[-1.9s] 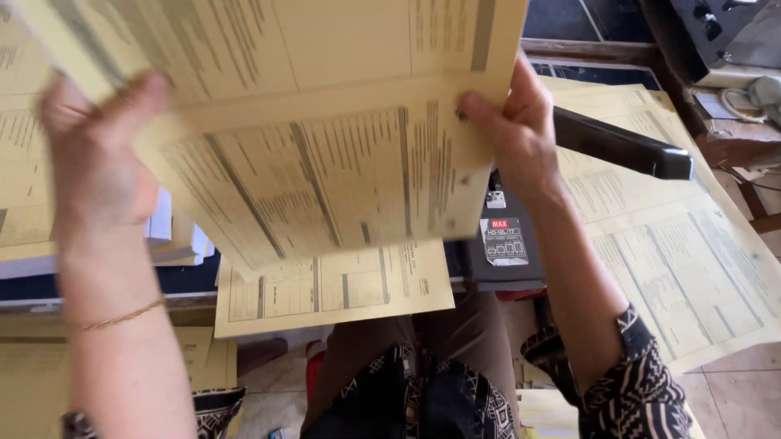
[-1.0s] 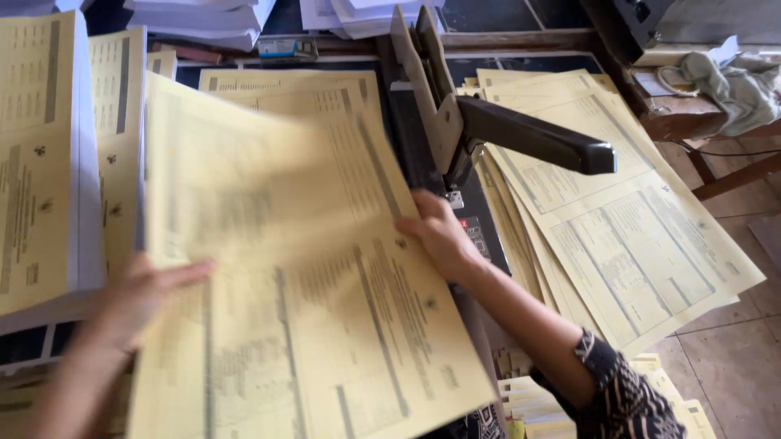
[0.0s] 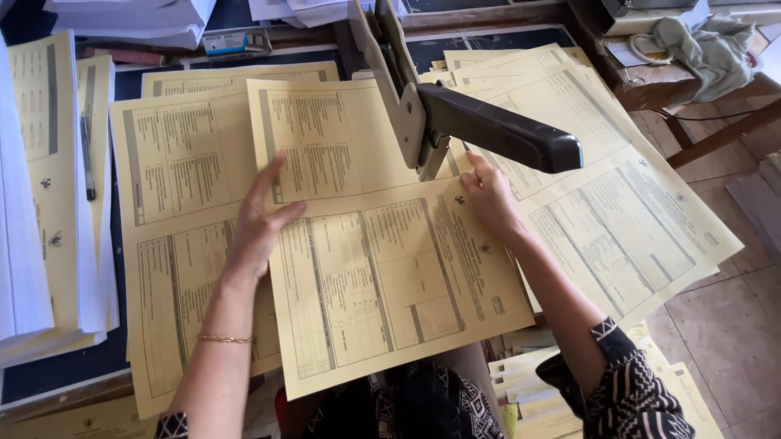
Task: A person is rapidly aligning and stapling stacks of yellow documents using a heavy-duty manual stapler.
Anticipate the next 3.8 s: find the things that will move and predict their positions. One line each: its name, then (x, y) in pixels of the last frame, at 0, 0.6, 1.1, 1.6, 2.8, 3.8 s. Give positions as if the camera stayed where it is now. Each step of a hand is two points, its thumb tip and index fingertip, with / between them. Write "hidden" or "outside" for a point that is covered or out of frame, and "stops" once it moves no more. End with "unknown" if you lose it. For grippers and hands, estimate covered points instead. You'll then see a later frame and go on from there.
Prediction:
yellow document set: (381, 201) (379, 205) (384, 201) (375, 205) (393, 208) (450, 182)
left hand: (309, 202)/(283, 149) (305, 195)/(254, 156) (313, 207)/(285, 151) (307, 213)/(302, 175) (306, 206)/(259, 159) (368, 185)/(345, 150)
right hand: (464, 174)/(468, 150) (470, 175)/(470, 160) (461, 172)/(472, 160) (472, 126)/(459, 104) (485, 223)/(495, 214) (562, 105)/(548, 96)

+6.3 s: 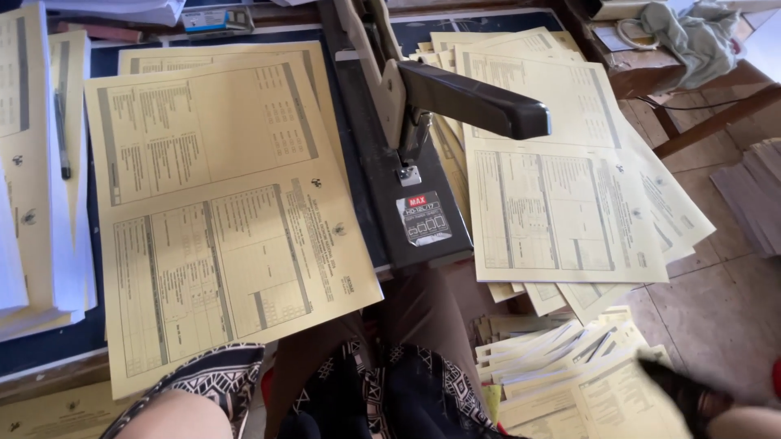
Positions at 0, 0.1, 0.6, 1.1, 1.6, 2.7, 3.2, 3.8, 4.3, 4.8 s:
yellow document set: (220, 193) (220, 193) (220, 193) (220, 193) (232, 192) (216, 190) (217, 192) (216, 190) (218, 197) (251, 190)
left hand: (254, 323)/(247, 339) (250, 301)/(244, 317) unknown
right hand: (646, 299)/(639, 320) (691, 290)/(680, 309) unknown

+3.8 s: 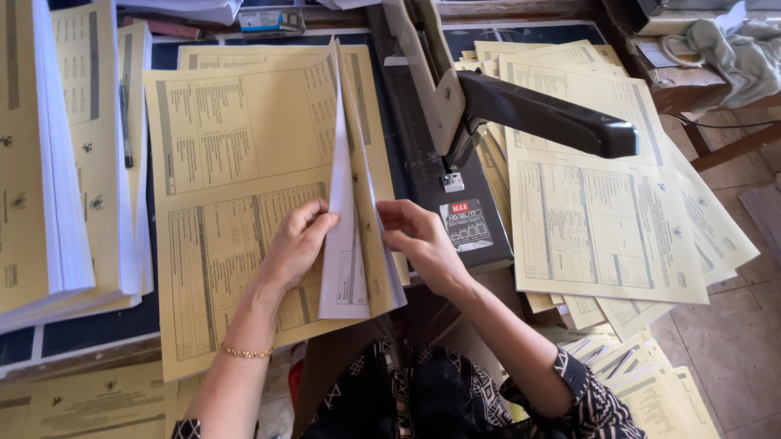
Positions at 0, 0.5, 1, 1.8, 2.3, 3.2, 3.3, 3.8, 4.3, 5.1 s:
yellow document set: (259, 185) (258, 192) (289, 187) (211, 165) (285, 206) (399, 193) (401, 191) (401, 188) (399, 188) (408, 188)
heavy-duty stapler with black lever: (547, 115) (547, 115) (547, 115) (547, 115) (547, 115) (547, 115) (547, 115) (547, 115) (493, 152) (529, 115)
left hand: (338, 222)/(339, 232) (361, 221)/(358, 224) (287, 252)/(280, 222) (3, 256)/(69, 205) (202, 241)/(182, 206) (340, 199)/(291, 135) (343, 199)/(319, 139) (341, 201)/(333, 160) (342, 200)/(332, 154) (346, 198)/(294, 149)
right hand: (378, 234)/(370, 207) (329, 174)/(350, 174) (371, 184)/(369, 175) (390, 135)/(384, 62) (427, 214)/(418, 180) (510, 191)/(502, 175) (512, 194)/(504, 178) (576, 126)/(556, 118) (484, 203)/(490, 125) (506, 234)/(517, 207)

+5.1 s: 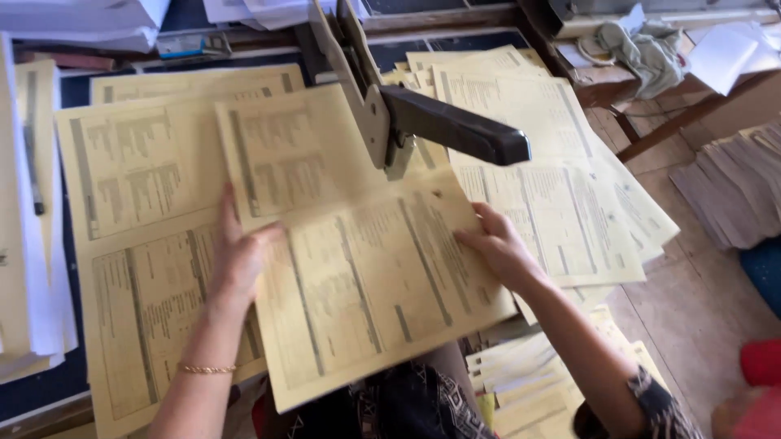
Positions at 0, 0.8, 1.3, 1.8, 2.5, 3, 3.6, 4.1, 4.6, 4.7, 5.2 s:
yellow document set: (354, 205) (428, 179) (425, 184) (425, 188) (475, 220) (532, 165) stops
yellow document set: (171, 229) (171, 229) (171, 229) (171, 229) (171, 229) (201, 232) (201, 219) (164, 221) (161, 222) (163, 220) (171, 227)
heavy-duty stapler with black lever: (455, 124) (455, 124) (441, 155) (444, 155) (461, 130) stops
left hand: (284, 223)/(225, 179) (346, 195)/(319, 162) (338, 190)/(317, 158) (339, 195)/(319, 163) (336, 193)/(323, 183) (305, 178)/(298, 188) (297, 183)/(292, 183) (275, 182)/(278, 153) (282, 176)/(263, 154) (278, 179)/(265, 155) (287, 179)/(269, 151)
right hand: (449, 241)/(459, 213) (524, 197)/(530, 176) (438, 192)/(417, 143) (424, 169)/(407, 121) (536, 332)/(535, 328) (591, 282)/(573, 317) (371, 255)/(366, 256) (308, 203)/(314, 197) (302, 202)/(301, 192) (306, 203)/(303, 188) (299, 210)/(311, 200)

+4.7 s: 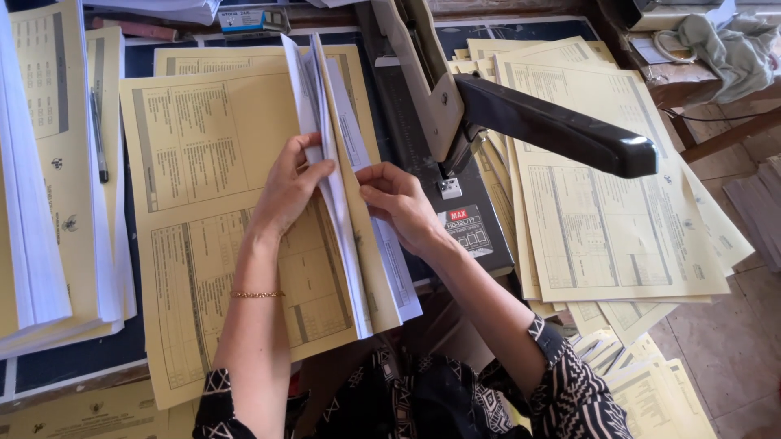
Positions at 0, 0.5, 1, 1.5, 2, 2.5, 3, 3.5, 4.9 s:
yellow document set: (238, 205) (244, 209) (286, 196) (249, 219) (233, 205) (334, 262) (411, 197) (409, 198) (397, 202)
left hand: (337, 165)/(323, 138) (346, 166)/(328, 135) (220, 180)/(164, 144) (117, 262)/(72, 242) (51, 339)/(52, 420) (255, 294)/(248, 278) (342, 227)/(302, 213) (336, 232)/(340, 186) (333, 236)/(279, 179)
right hand: (361, 191)/(358, 175) (352, 198)/(363, 188) (381, 182)/(383, 168) (409, 164)/(411, 137) (417, 191)/(413, 151) (454, 274)/(447, 242) (505, 206)/(508, 178) (500, 206)/(502, 179) (547, 138)/(519, 125)

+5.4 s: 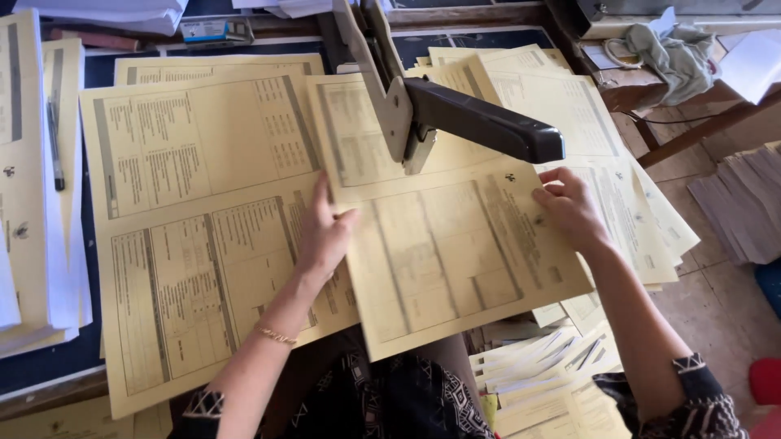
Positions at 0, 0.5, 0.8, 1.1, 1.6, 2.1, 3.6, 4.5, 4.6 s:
yellow document set: (437, 183) (447, 182) (443, 179) (442, 183) (442, 182) (446, 180) (547, 169) stops
yellow document set: (214, 205) (214, 205) (214, 205) (214, 205) (214, 205) (214, 205) (211, 217) (203, 220) (204, 215)
heavy-duty stapler with black lever: (483, 119) (483, 119) (483, 119) (459, 159) (461, 157) (486, 122) stops
left hand: (361, 212)/(323, 158) (373, 203)/(343, 157) (369, 205)/(355, 164) (365, 205)/(352, 161) (362, 206)/(333, 163) (314, 342)/(325, 275) (316, 195)/(316, 193) (308, 196)/(309, 193) (309, 197)/(311, 193)
right hand: (530, 195)/(533, 183) (540, 192)/(543, 174) (534, 83)/(516, 92) (455, 197)/(449, 121) (447, 180)/(442, 115) (473, 334)/(458, 366) (361, 249)/(345, 234) (351, 224)/(341, 202) (335, 213)/(335, 199)

